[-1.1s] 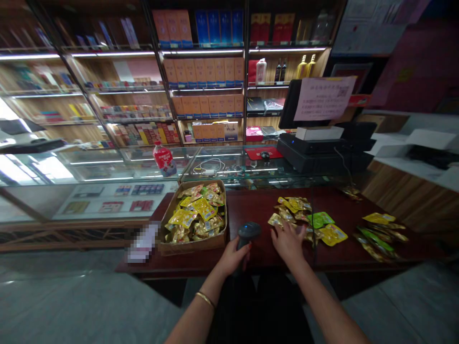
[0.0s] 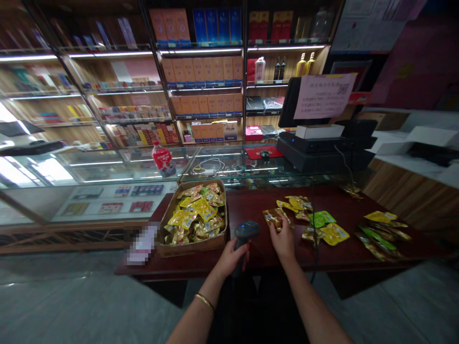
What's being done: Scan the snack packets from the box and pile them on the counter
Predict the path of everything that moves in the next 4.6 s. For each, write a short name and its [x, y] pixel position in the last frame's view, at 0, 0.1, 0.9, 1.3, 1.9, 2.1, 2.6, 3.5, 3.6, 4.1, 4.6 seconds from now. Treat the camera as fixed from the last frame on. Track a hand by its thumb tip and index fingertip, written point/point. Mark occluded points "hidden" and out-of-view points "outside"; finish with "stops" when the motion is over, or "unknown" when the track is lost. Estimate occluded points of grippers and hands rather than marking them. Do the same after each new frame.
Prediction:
gold snack packet: [275, 218] [276, 218] [275, 218] [227, 189] hidden hidden hidden hidden hidden hidden hidden
gold snack packet: [303, 216] [303, 216] [303, 216] [303, 216] [280, 213] [268, 221] [267, 221] [271, 220] [271, 209] [212, 193] hidden
yellow snack packet: [286, 205] [286, 205] [286, 205] [286, 205] [286, 205] [286, 205] [286, 205] [286, 205] [286, 205] [286, 205] [273, 209]
right hand: [273, 223]/[277, 214] [275, 224]/[278, 216] [274, 220]/[277, 216] [224, 187]/[225, 186] [279, 214]/[280, 208] [276, 224]/[275, 219] [266, 228]/[269, 220] [273, 221]/[276, 216] [270, 208]/[272, 206] [216, 187]/[219, 185] [267, 215]/[268, 208]

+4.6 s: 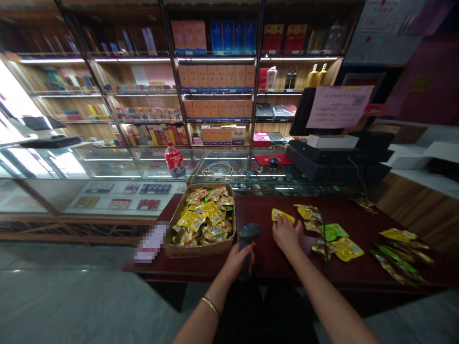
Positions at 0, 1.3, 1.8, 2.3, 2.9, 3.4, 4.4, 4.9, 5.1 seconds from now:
yellow snack packet: [283, 217] [273, 222] [272, 222] [269, 224] [266, 226] [266, 225] [263, 226] [264, 205] [220, 199]
left hand: [253, 243]/[254, 245] [255, 251]/[256, 250] [257, 252]/[256, 253] [256, 251]/[255, 253] [255, 249]/[256, 249] [255, 249]/[255, 252] [254, 245]/[254, 250] stops
right hand: [276, 223]/[277, 216] [275, 225]/[283, 212] [275, 226]/[281, 212] [272, 228]/[276, 213] [270, 230]/[271, 214] [269, 230]/[269, 215] [267, 231]/[264, 219] [265, 204]/[267, 199] [225, 192]/[226, 190]

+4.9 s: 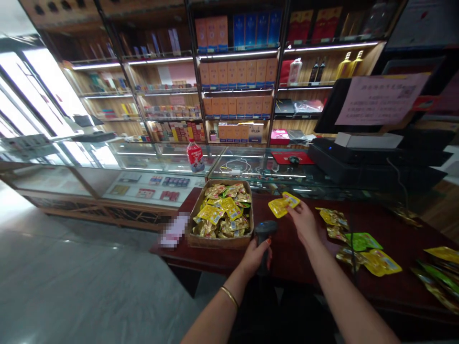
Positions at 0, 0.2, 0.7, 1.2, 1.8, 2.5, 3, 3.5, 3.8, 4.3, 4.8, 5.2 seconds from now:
yellow snack packet: [284, 204] [238, 195] [219, 198] [219, 198] [219, 198] [219, 198] hidden hidden hidden hidden hidden hidden
yellow snack packet: [328, 216] [328, 216] [311, 222] [294, 228] [290, 229] [275, 207] [237, 222] [237, 222] [237, 222] hidden hidden hidden
gold snack packet: [348, 257] [348, 257] [348, 257] [348, 257] [348, 257] [348, 257] [348, 257] [348, 257] [348, 251] [298, 235] [297, 235] [301, 231]
right hand: [285, 203]/[287, 198] [243, 188]/[244, 186] [302, 211]/[314, 209] [286, 236]/[284, 228] [291, 229]/[293, 227] [276, 203]/[276, 200] [295, 222]/[297, 215] [295, 252]/[301, 243] [323, 255]/[339, 248] [294, 242]/[294, 238] [292, 239]/[306, 236] [295, 239]/[298, 234]

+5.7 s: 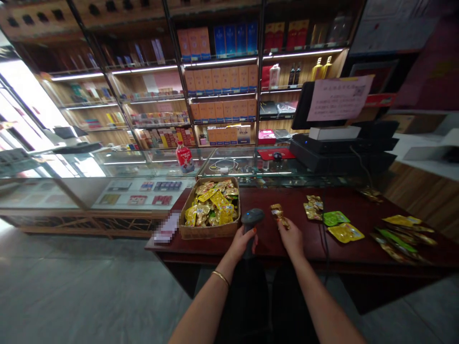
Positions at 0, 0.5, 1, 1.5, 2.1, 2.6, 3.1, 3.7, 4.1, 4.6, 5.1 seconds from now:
gold snack packet: [278, 214] [278, 213] [277, 214] [276, 215] [280, 218] [251, 189] hidden hidden hidden hidden hidden
gold snack packet: [313, 212] [313, 212] [313, 212] [313, 212] [313, 212] [313, 212] [312, 208] [278, 217] [285, 216] stops
left hand: [256, 228]/[258, 227] [259, 229]/[258, 234] [258, 229]/[258, 233] [259, 230]/[259, 232] [259, 230]/[259, 238] [255, 224]/[255, 228] [256, 225]/[256, 227] [255, 224]/[255, 226] [258, 228]/[258, 230] [259, 228]/[258, 235] [259, 229]/[259, 234]
right hand: [278, 220]/[281, 219] [278, 220]/[281, 220] [278, 220]/[280, 221] [277, 221]/[279, 223] [277, 223]/[280, 220] [252, 193]/[253, 193] [294, 204]/[306, 202] [281, 222]/[284, 214] [284, 219]/[291, 209] stops

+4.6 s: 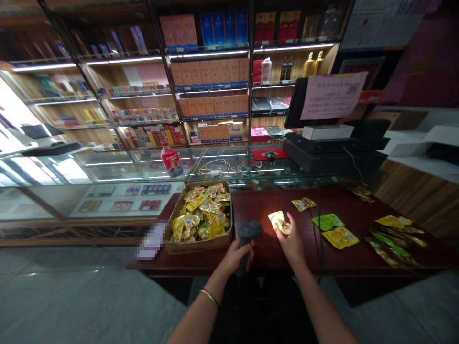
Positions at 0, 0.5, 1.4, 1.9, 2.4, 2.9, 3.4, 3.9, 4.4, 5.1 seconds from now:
black handheld barcode scanner: [249, 232] [249, 232] [245, 229] [241, 239] [245, 226] [246, 230] [250, 231] [255, 235] stops
gold snack packet: [280, 223] [279, 222] [277, 218] [211, 226] hidden hidden hidden hidden hidden hidden
gold snack packet: [303, 204] [303, 204] [303, 204] [303, 204] [304, 202] [275, 222] [277, 219] [279, 216] [277, 218] [275, 220]
left hand: [252, 242]/[252, 247] [253, 243]/[253, 246] [249, 237]/[251, 240] [248, 238]/[250, 251] [248, 236]/[250, 238] [249, 239]/[251, 240] [254, 243]/[254, 244] [259, 247]/[256, 250] [258, 247]/[255, 253] [259, 248]/[255, 254]
right hand: [278, 228]/[287, 214] [278, 228]/[287, 214] [279, 219]/[280, 207] [221, 214]/[216, 201] [285, 208]/[290, 201] [275, 227]/[281, 217] [278, 225]/[282, 212] [282, 225]/[279, 214] [282, 227]/[277, 214] [280, 229]/[275, 216]

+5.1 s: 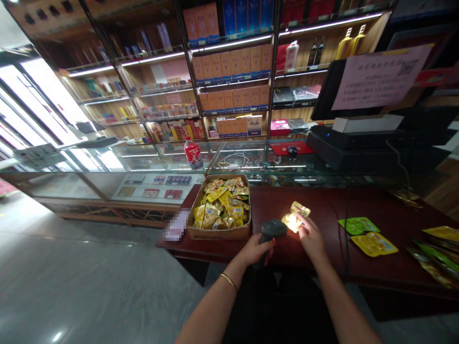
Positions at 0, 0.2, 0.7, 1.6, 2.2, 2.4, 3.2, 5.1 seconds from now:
gold snack packet: [296, 216] [294, 216] [295, 215] [294, 214] [297, 211] [296, 213] [297, 213] [312, 237]
left hand: [277, 242]/[273, 248] [276, 241]/[274, 245] [276, 240]/[273, 244] [288, 236]/[281, 242] [289, 238]/[280, 240] [287, 243]/[278, 248] [289, 238]/[279, 247] unknown
right hand: [300, 227]/[295, 212] [299, 226]/[295, 213] [299, 226]/[294, 213] [293, 228]/[292, 209] [291, 226]/[294, 207] [290, 227]/[293, 207] [292, 228]/[290, 209] [314, 237]/[321, 226]

